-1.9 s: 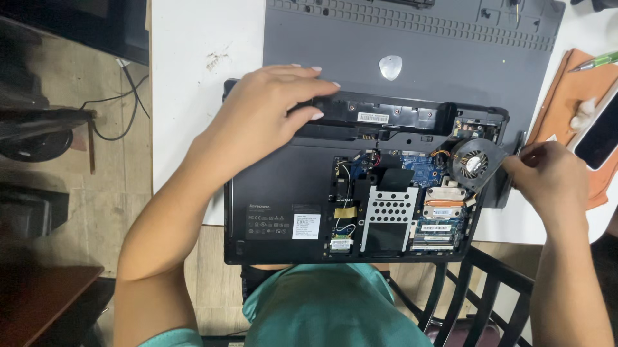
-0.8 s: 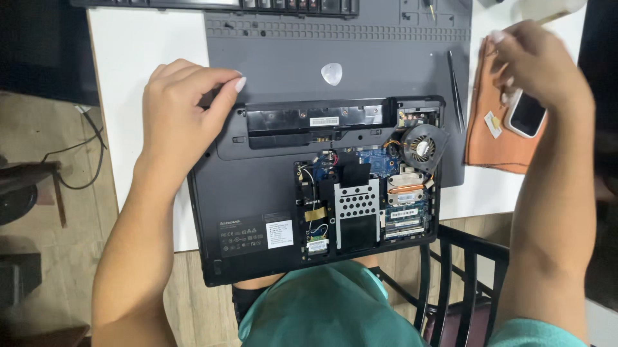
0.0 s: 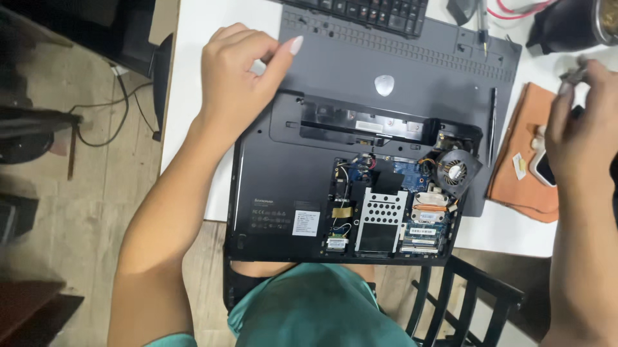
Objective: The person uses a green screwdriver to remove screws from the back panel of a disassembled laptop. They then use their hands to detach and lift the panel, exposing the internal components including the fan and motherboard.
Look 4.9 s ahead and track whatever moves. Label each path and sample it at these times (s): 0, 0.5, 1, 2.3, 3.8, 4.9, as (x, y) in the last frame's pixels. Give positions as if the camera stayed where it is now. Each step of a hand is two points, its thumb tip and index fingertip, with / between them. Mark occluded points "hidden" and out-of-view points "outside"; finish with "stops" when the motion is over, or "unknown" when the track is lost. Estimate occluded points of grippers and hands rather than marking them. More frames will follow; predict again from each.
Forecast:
green screwdriver: (574, 75) (384, 89) (355, 77) (369, 81) (371, 86) (370, 87)
left hand: (296, 40)/(269, 72) (325, 92)/(330, 86) (295, 60)/(299, 65) (304, 106)/(297, 111) (304, 109)/(291, 124) (310, 109)/(294, 120)
right hand: (572, 87)/(584, 62) (371, 103)/(374, 82) (345, 82)/(350, 74) (354, 87)/(365, 80) stops

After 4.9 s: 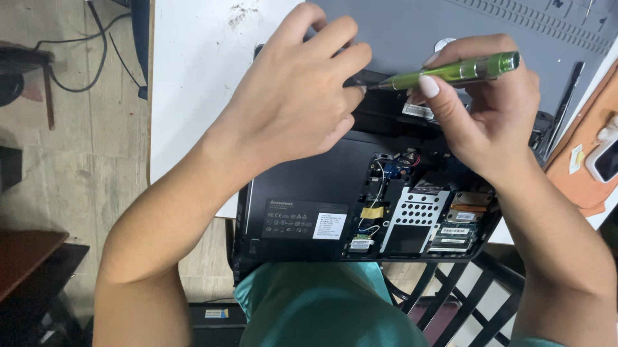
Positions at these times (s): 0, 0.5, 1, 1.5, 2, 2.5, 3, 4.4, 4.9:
green screwdriver: (448, 73) (439, 73) (441, 72) (438, 73) (436, 77) (432, 79) (420, 109) hidden (451, 107)
left hand: (353, 94)/(329, 108) (341, 98)/(333, 103) (347, 98)/(335, 105) (340, 88)/(337, 86) (340, 94)/(343, 94) (337, 85)/(338, 86) (473, 155)/(446, 103) (458, 104)/(470, 108) (465, 117)/(479, 126)
right hand: (424, 78)/(440, 62) (416, 80)/(432, 65) (417, 76)/(436, 64) (411, 74)/(432, 66) (410, 80)/(431, 70) (394, 81)/(421, 76) (409, 96)/(402, 116) (392, 90)/(418, 104) (391, 99)/(404, 100)

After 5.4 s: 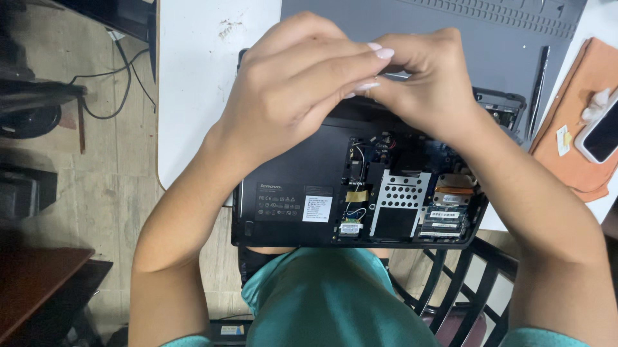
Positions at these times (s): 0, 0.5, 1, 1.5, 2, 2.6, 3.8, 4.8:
green screwdriver: (391, 73) (389, 80) (375, 79) hidden hidden hidden hidden (526, 51)
left hand: (368, 64)/(382, 50) (365, 74)/(378, 70) (370, 72)/(373, 79) (376, 80)/(390, 85) (372, 83)/(381, 82) (375, 84)/(397, 93) (368, 89)/(400, 107) outside
right hand: (348, 84)/(360, 84) (343, 76)/(348, 82) (353, 68)/(353, 86) (361, 78)/(353, 89) (356, 76)/(365, 96) (354, 84)/(359, 100) (358, 85)/(360, 98) (503, 64)/(513, 42)

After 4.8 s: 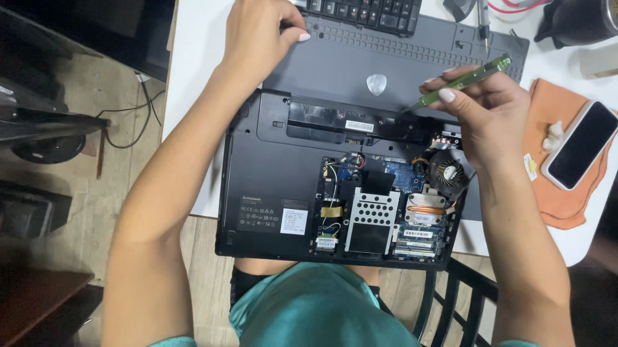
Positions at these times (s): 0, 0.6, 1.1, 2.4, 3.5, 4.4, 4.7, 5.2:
green screwdriver: (458, 84) (439, 90) (442, 90) (413, 97) (373, 99) (367, 105) (369, 108) (361, 108)
left hand: (307, 33)/(301, 33) (307, 30)/(299, 33) (327, 68)/(327, 71) (338, 125)/(333, 108) (335, 123)/(338, 108) (331, 110)/(334, 107) (358, 71)/(358, 74) (381, 103)/(368, 97)
right hand: (441, 94)/(448, 77) (422, 101)/(431, 86) (422, 102)/(433, 85) (393, 112)/(400, 94) (354, 109)/(364, 96) (349, 112)/(358, 102) (349, 113)/(365, 105) (383, 116)/(402, 128)

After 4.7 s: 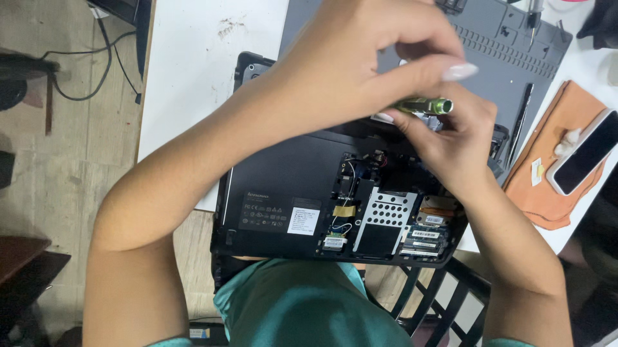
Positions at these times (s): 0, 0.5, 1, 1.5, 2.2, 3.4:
green screwdriver: (417, 105) (410, 105) (402, 104) (398, 110) (405, 115) (402, 111)
left hand: (458, 76)/(450, 77) (437, 104)/(427, 95) (433, 112)/(449, 112) (434, 124)/(445, 127) (443, 127)/(424, 134) (427, 126)/(441, 135)
right hand: (391, 108)/(412, 100) (423, 112)/(448, 132) (396, 113)/(414, 105) (397, 120)/(406, 117) (390, 112)/(390, 118) (401, 120)/(413, 128)

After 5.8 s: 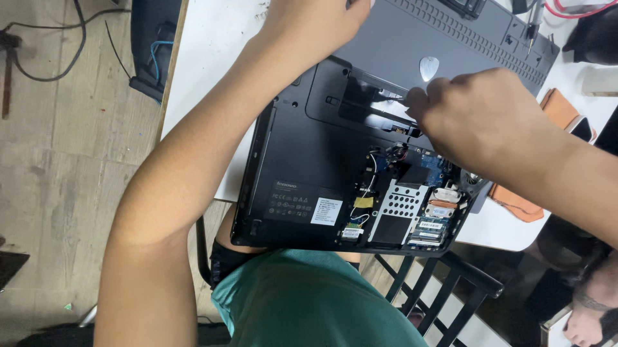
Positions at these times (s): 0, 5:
green screwdriver: (403, 101) (445, 110)
right hand: (452, 110)/(439, 112) (435, 117)/(440, 110)

